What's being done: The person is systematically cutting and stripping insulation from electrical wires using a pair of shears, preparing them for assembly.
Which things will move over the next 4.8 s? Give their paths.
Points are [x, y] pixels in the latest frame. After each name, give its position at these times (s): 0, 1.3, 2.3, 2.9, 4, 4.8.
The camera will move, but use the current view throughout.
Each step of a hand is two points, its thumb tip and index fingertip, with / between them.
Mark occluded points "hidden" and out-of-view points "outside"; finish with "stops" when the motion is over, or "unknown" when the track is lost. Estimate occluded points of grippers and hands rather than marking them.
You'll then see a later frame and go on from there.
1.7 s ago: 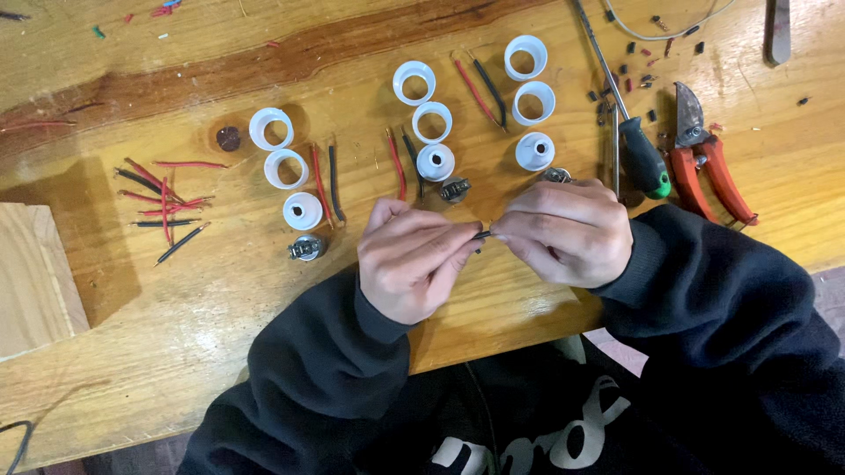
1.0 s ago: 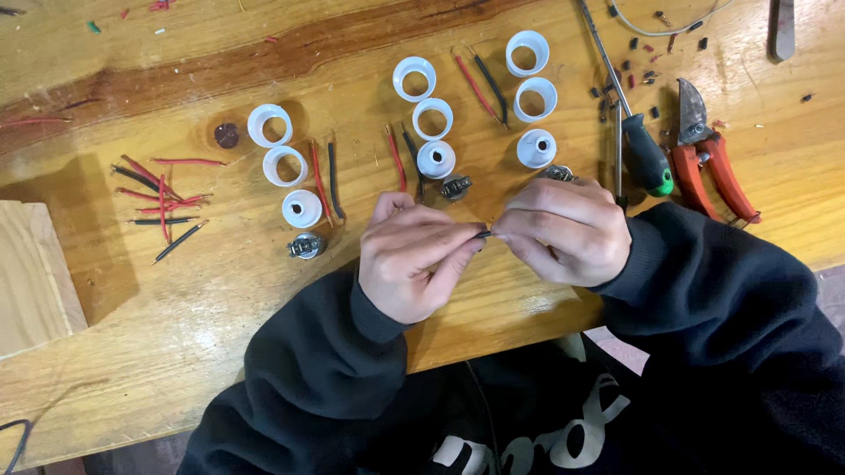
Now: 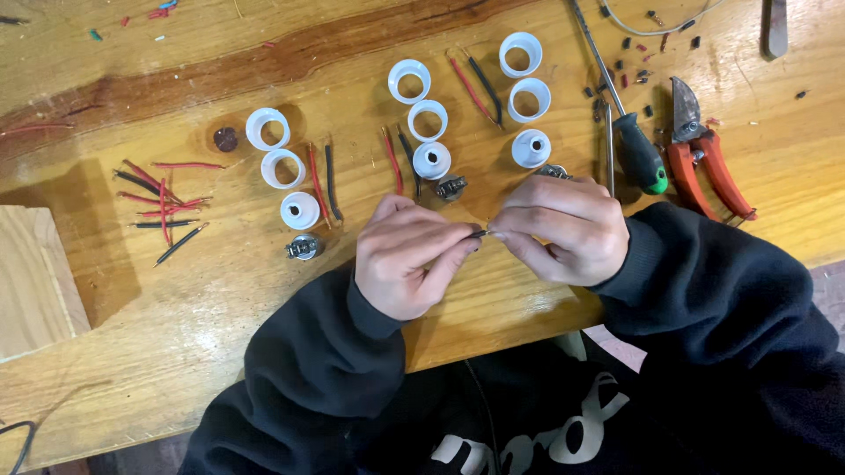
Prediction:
short black wire with bare copper ends: [475, 235] [444, 213] [459, 219] [452, 224] [454, 226] [477, 221]
left hand: [469, 236]/[482, 232] [427, 206]/[449, 207] [442, 221]/[473, 210] [470, 230]/[482, 215] [463, 232]/[478, 214] [463, 225]/[474, 219]
right hand: [495, 217]/[498, 235] [514, 199]/[508, 214] [491, 225]/[493, 213] [500, 213]/[498, 216] stops

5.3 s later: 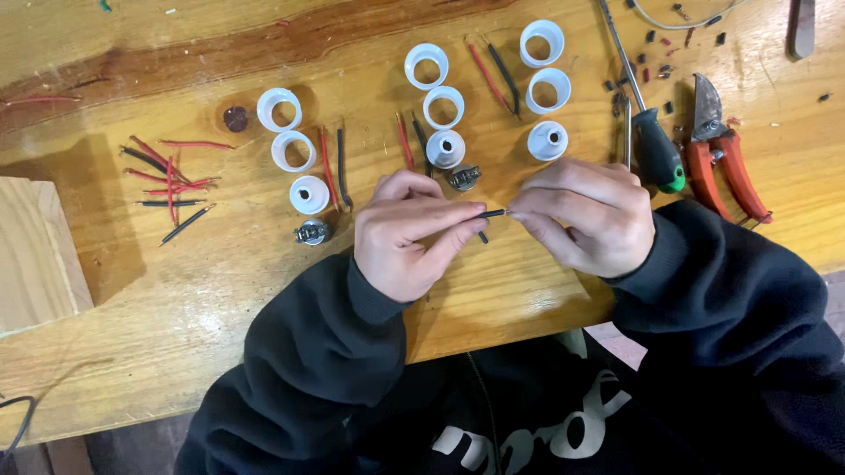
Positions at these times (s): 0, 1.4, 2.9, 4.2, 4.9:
short black wire with bare copper ends: [488, 214] [492, 192] [491, 197] [490, 183] [495, 208]
left hand: [479, 218]/[483, 208] [440, 192]/[442, 187] [435, 198]/[444, 201] [433, 183]/[445, 193] [448, 221]/[459, 235]
right hand: [514, 200]/[516, 213] [551, 176]/[551, 179] [552, 176]/[538, 193] [544, 186]/[538, 179] [540, 170]/[537, 204]

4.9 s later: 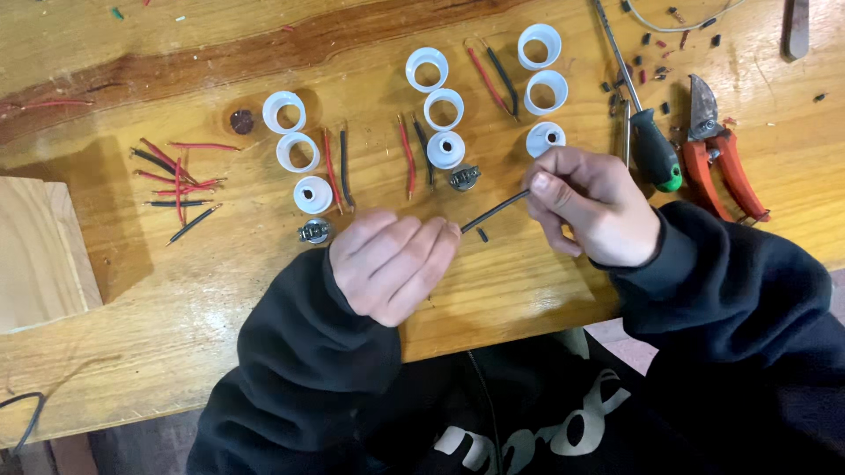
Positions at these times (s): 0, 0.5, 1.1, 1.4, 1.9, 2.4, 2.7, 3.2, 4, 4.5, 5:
short black wire with bare copper ends: [494, 210] [503, 203] [507, 206] [457, 179] [460, 202] [470, 211] [468, 208] [454, 202] [474, 213] [301, 229] [154, 144]
left hand: [447, 223]/[458, 236] [456, 248]/[442, 166] [474, 217]/[485, 208] [453, 203]/[464, 195] [467, 211]/[484, 208] [468, 215]/[479, 202] [462, 208]/[467, 202] [451, 201]/[455, 195] [440, 245]/[436, 225] [259, 282]/[245, 302] [248, 255]/[242, 256]
right hand: [538, 174]/[535, 207] [558, 168]/[555, 181] [538, 191]/[533, 191] [588, 191]/[534, 162] [495, 231]/[496, 213] [505, 220]/[508, 231] [505, 211]/[509, 225] [501, 221]/[511, 202] [493, 199]/[490, 204] [340, 212]/[335, 207] [198, 132]/[206, 131]

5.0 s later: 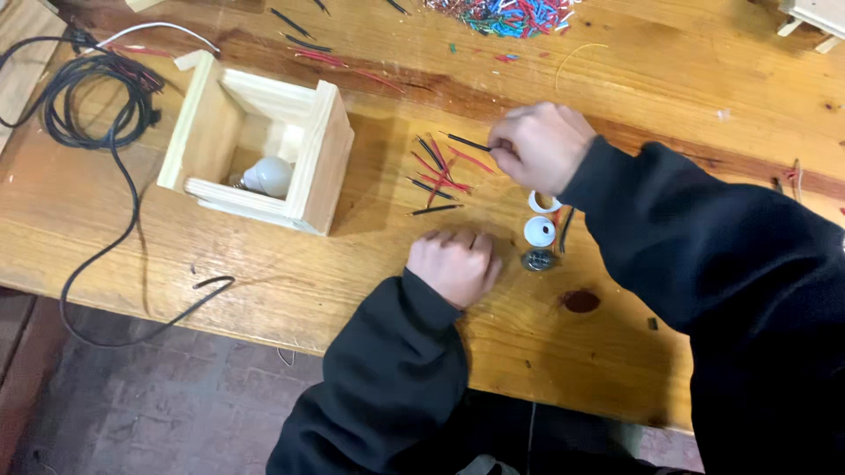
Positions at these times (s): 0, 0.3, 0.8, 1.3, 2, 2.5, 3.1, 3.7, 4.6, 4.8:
long black cable: [112, 245] [112, 245] [112, 245] [87, 257] [306, 312] [337, 289] [344, 275] [332, 271] [300, 281] [302, 285]
orange-handled shears: outside outside outside outside outside outside outside outside [570, 339] [555, 344]
left hand: [489, 251]/[480, 249] [487, 252]/[475, 250] [460, 271]/[438, 291] [244, 288]/[224, 279] [529, 350]/[540, 324] [556, 355]/[556, 353] [548, 331]/[543, 334] [552, 330]/[544, 330] [543, 329]/[554, 334] [544, 331]/[556, 337]
right hand: [498, 149]/[502, 151] [487, 148]/[495, 148] [505, 258]/[508, 245] [503, 357]/[502, 338] [562, 387]/[556, 369] [645, 382]/[630, 379] [831, 367]/outside outside [572, 358]/[569, 317] [551, 360]/[553, 317]

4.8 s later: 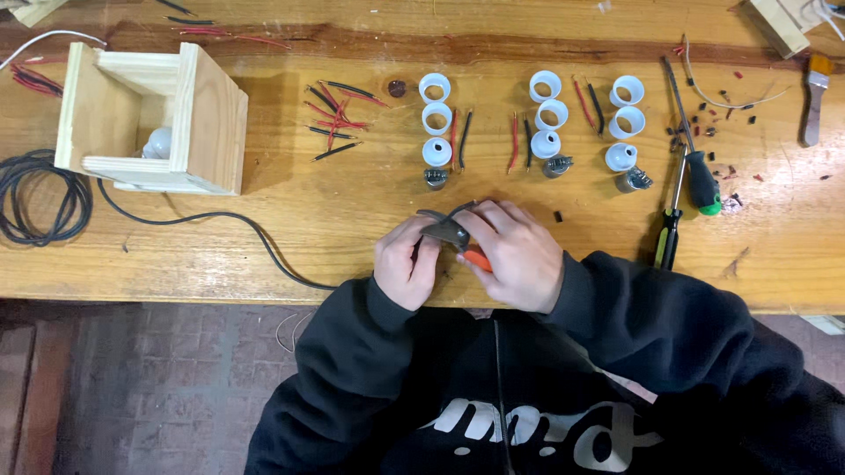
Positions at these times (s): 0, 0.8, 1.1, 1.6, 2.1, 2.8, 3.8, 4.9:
long black cable: [198, 216] [201, 216] [200, 217] [110, 252] [161, 251] stops
orange-handled shears: [466, 244] [469, 239] [473, 236] [513, 225] [514, 229] [635, 182] [604, 175] [600, 184]
short black wire piece: hidden [449, 190] [448, 207] [448, 207] [455, 207] [602, 119] [616, 109] [627, 105]
left hand: [434, 224]/[449, 228] [431, 225]/[442, 237] [428, 224]/[437, 236] [289, 207]/[295, 208] [438, 216]/[434, 205] [557, 136]/[569, 125] [574, 155]/[580, 154] [576, 151]/[579, 152]
right hand: [464, 258]/[457, 218] [474, 254]/[465, 222] [471, 251]/[466, 222] [517, 242]/[503, 203] [514, 243]/[504, 203] [618, 194]/[638, 141] [610, 177]/[593, 146] [605, 175]/[594, 154]

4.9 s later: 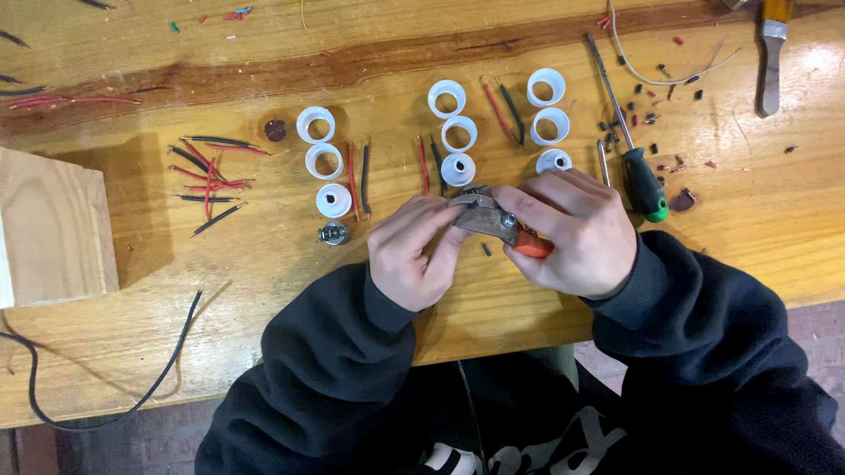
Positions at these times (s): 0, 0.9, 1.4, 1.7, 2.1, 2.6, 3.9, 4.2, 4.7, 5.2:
orange-handled shears: [512, 227] [516, 222] [516, 230] [521, 244] [519, 238] [519, 246] [514, 228] [519, 243] [521, 240] [517, 227]
short black wire piece: [466, 208] [465, 213] [472, 210] [477, 227] [478, 224] [476, 234] [472, 216] [476, 232] [485, 229] [476, 211]
left hand: [464, 212]/[468, 210] [489, 240]/[471, 212] [462, 233]/[470, 222] [474, 251]/[490, 265] [479, 250]/[473, 246] [470, 252]/[489, 257] [487, 236]/[473, 225] [467, 244]/[472, 232] [480, 256]/[488, 249] [459, 231]/[469, 214]
right hand: [513, 220]/[493, 202] [505, 212]/[494, 190] [509, 217]/[488, 197] [515, 235]/[488, 214] [513, 229]/[490, 209] [505, 238]/[486, 214] [505, 219]/[491, 199] [510, 229]/[490, 210] [506, 233]/[490, 209] [505, 218]/[492, 193]

